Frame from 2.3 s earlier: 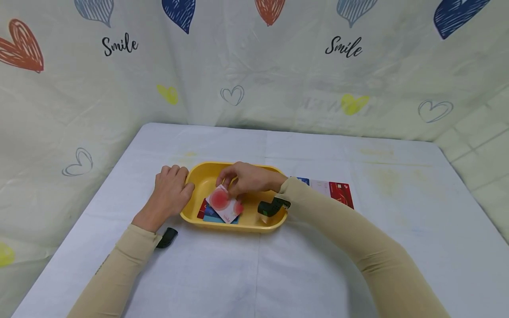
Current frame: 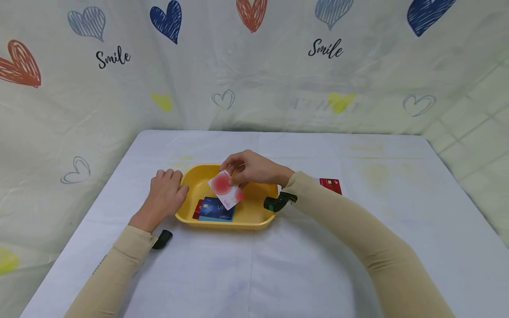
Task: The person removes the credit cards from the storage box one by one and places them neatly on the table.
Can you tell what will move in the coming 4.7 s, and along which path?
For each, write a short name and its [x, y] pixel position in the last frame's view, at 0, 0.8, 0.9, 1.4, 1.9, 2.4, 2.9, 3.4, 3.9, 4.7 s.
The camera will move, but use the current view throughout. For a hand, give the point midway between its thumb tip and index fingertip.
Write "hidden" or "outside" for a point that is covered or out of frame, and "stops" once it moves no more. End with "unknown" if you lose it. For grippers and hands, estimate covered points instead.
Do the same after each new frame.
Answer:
white card with pink circles: [226, 190] [237, 188] [239, 188] [247, 185] [256, 181] [267, 179] [275, 174] [282, 172] [290, 171] [307, 170]
right hand: [231, 178] [243, 176] [245, 175] [254, 172] [263, 169] [274, 166] [283, 162] [291, 159] [301, 158] [318, 159]

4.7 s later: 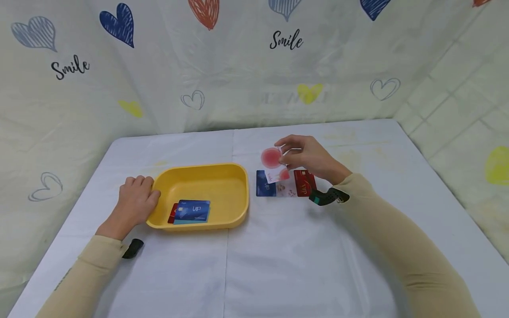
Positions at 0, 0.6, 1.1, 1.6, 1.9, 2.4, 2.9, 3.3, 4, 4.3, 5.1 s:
white card with pink circles: [274, 164] [286, 166] [296, 166] [306, 167] [310, 168] [317, 171] [319, 172] [319, 173] [324, 175] [326, 177] [326, 179]
right hand: [284, 153] [297, 154] [307, 155] [317, 155] [322, 157] [328, 160] [330, 161] [330, 163] [335, 164] stops

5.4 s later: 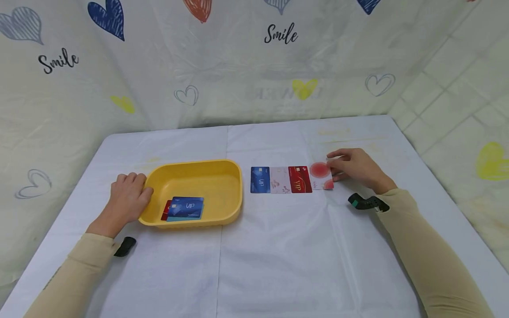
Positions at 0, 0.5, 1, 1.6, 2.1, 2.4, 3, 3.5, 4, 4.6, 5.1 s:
right hand: [333, 161] [336, 161] [336, 155] [331, 153] [319, 150] [311, 149] [292, 149] [273, 149] [254, 150] [238, 153] [224, 157]

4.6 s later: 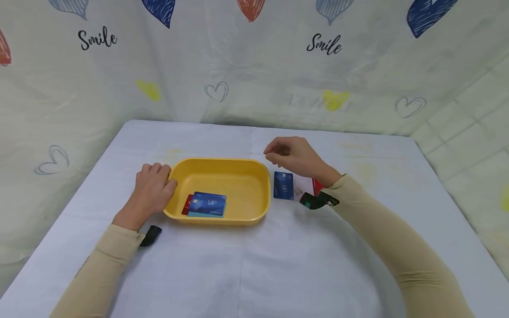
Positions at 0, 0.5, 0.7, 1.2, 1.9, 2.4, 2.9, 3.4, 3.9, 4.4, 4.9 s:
right hand: [273, 156] [259, 159] [255, 160] [242, 163] [224, 173] [214, 174] [208, 185] [207, 194] [208, 199] [208, 203] [209, 203]

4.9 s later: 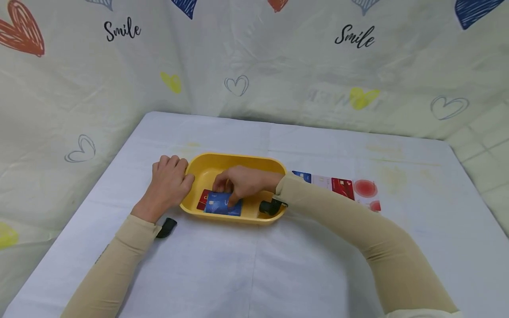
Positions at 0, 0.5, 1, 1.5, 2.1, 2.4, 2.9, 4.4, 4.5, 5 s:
blue VIP card: [224, 203] [224, 204] [225, 204] [227, 202] [226, 202] [225, 200] [224, 198] [242, 186] [244, 186] [254, 185]
right hand: [226, 200] [227, 196] [228, 194] [229, 192] [229, 191] [228, 189] [229, 187] [250, 172] [251, 172] [264, 171]

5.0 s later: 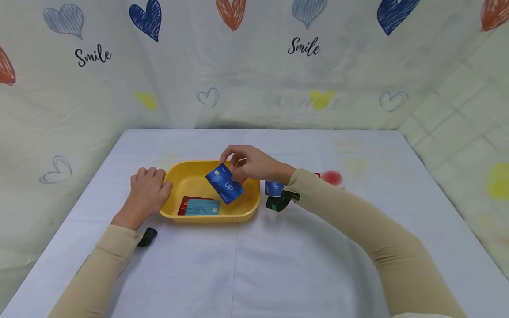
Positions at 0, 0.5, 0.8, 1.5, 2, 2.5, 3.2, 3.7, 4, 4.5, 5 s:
blue VIP card: [225, 184] [230, 184] [233, 181] [240, 179] [247, 176] [255, 176] [266, 178] [272, 179] [276, 181] [279, 188] [279, 196]
right hand: [233, 170] [240, 170] [243, 168] [253, 164] [261, 163] [269, 163] [281, 165] [287, 168] [291, 171] [295, 178] [295, 186]

